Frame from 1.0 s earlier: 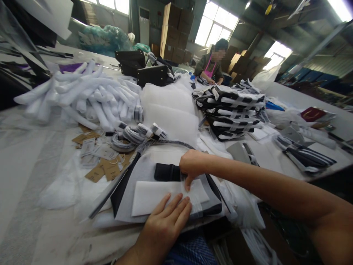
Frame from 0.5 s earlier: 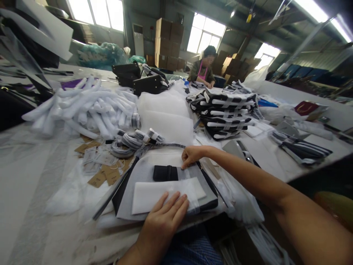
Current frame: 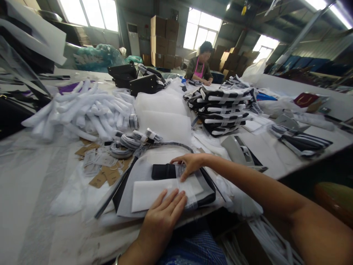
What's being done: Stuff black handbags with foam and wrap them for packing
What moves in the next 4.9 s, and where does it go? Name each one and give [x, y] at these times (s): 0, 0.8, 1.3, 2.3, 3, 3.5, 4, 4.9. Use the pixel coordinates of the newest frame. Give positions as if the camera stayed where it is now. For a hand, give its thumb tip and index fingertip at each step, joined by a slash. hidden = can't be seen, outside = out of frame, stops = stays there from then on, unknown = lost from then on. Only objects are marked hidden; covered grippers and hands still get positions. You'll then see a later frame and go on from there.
black handbag with foam padding: [164, 186] [166, 181] [167, 183] [168, 173] [169, 162] [171, 161] [173, 166] [168, 187]
thin white foam strip: hidden hidden hidden [240, 182] [226, 197] [171, 226] [165, 223] [155, 165]
left hand: [181, 211]/[188, 197] [172, 215]/[183, 202] [130, 215]/[150, 201] [135, 197]/[145, 178] [139, 187]/[141, 168] [140, 186]/[141, 165] [142, 193]/[152, 175] [153, 216]/[164, 198]
right hand: [182, 184]/[171, 165] [197, 206]/[184, 193] [189, 227]/[180, 215] [237, 178]/[232, 173] [212, 183]/[210, 184] [173, 191]/[178, 173] [165, 198]/[165, 189] [157, 150]/[159, 150]

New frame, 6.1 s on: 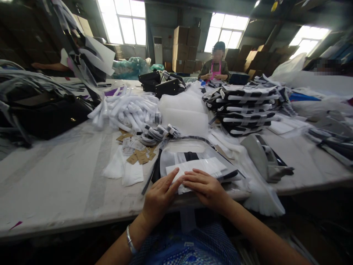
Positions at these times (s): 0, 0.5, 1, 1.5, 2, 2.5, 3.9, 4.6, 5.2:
thin white foam strip: [181, 166] [186, 181] [188, 206] [181, 166] [181, 166] [180, 165] [184, 168] stops
left hand: [176, 188]/[182, 177] [176, 189]/[184, 179] [175, 189]/[185, 179] [177, 190]/[185, 181] [174, 191]/[184, 183] [177, 190]/[184, 186] [180, 194]/[186, 179] stops
right hand: [193, 187]/[181, 183] [195, 216]/[184, 211] [197, 231]/[186, 226] [197, 190]/[185, 188] [198, 181]/[185, 179] [190, 173]/[182, 175] [182, 162]/[183, 160] [276, 150]/[268, 158] [311, 175]/[303, 173]

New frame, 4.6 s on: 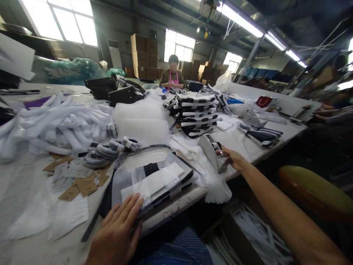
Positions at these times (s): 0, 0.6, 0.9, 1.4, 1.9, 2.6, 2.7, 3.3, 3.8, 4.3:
black handbag with foam padding: [150, 179] [151, 179] [150, 178] [149, 180] [143, 183] [146, 189] [146, 188] [148, 183] [149, 187] [145, 183]
thin white foam strip: [141, 185] [141, 185] [141, 184] [141, 185] [140, 185] [142, 194] [142, 193] [144, 188] [144, 190] [139, 186]
piece of clear tape: hidden [230, 163] [230, 171] [222, 177] [142, 205] [138, 193] [139, 192] [139, 177] [140, 177] [139, 174]
left hand: [139, 220]/[144, 198] [140, 221]/[143, 198] [140, 220]/[143, 199] [138, 220]/[143, 198] [134, 220]/[142, 200] [134, 222]/[144, 200] stops
right hand: [219, 146]/[216, 154] [240, 162]/[236, 161] [231, 169]/[230, 169] [231, 180]/[223, 177] [145, 207]/[150, 206] [140, 191]/[144, 185] [141, 192]/[143, 185] [138, 180]/[144, 167] [138, 191]/[132, 168] [136, 166]/[136, 163]

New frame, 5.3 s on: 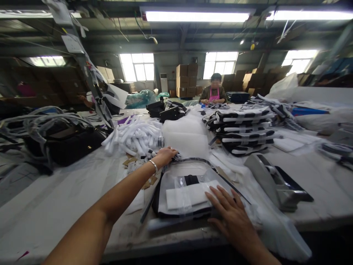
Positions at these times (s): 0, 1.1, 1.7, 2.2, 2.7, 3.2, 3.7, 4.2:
black handbag with foam padding: [189, 191] [193, 193] [192, 203] [190, 218] [203, 221] [206, 218] [204, 185] [206, 185]
coiled foam-wrapped strap: [173, 155] [168, 156] [158, 129] [176, 156] [187, 167] [195, 165] [195, 158] [195, 156]
left hand: [178, 157]/[178, 152] [169, 159]/[167, 156] [165, 145]/[160, 135] [194, 180]/[184, 160] [190, 169]/[191, 171] [201, 166]/[201, 169] [195, 162]/[195, 168] [193, 150]/[193, 158]
right hand: [213, 210]/[207, 194] [217, 214]/[208, 202] unknown

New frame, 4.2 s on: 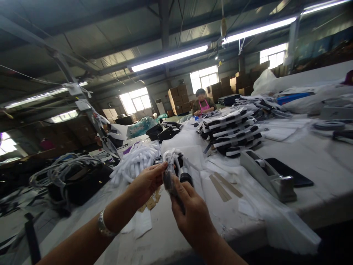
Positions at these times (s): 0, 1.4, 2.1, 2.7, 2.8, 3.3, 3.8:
black handbag with foam padding: [183, 188] [157, 205] [153, 209] [151, 210] [152, 209] [150, 211] [153, 212]
coiled foam-wrapped strap: [172, 166] [168, 166] [165, 164] [164, 165] [164, 164] stops
brown cardboard strip: [220, 188] hidden [168, 171] [165, 166] [166, 167] [158, 165] [157, 165]
left hand: [168, 162]/[172, 168] [163, 166]/[169, 166] [164, 168]/[162, 158] [160, 167]/[162, 160] [159, 167]/[160, 164] [160, 169]/[163, 167] [158, 167]/[162, 171]
right hand: [175, 198]/[172, 174] [164, 168]/[166, 173] [162, 165]/[161, 167] [167, 163]/[165, 166] [173, 162]/[168, 164] [162, 170]/[159, 167] [160, 170]/[164, 173]

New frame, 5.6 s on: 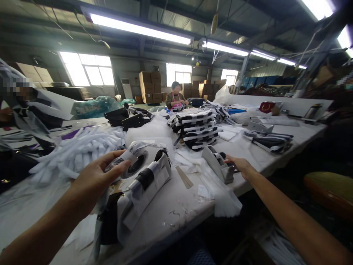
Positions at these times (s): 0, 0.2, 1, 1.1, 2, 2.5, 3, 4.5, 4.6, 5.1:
black handbag with foam padding: [137, 195] [136, 194] [123, 199] [120, 203] [110, 215] [124, 206] [118, 211] [151, 183] [152, 182] [148, 186]
coiled foam-wrapped strap: [134, 159] [135, 159] [129, 158] [129, 159] [126, 163] [132, 164] [125, 167] [157, 153] [157, 150] [153, 154]
piece of clear tape: hidden [232, 164] [230, 177] [227, 180] [131, 167] [142, 166] [129, 165] hidden hidden hidden
left hand: [133, 158]/[128, 152] [133, 159]/[127, 152] [126, 160]/[130, 153] [126, 160]/[130, 153] [127, 167]/[131, 159] [129, 163]/[133, 157] [127, 164]/[125, 150] [146, 215]/[145, 194] [127, 200]/[131, 193] [108, 184]/[106, 182]

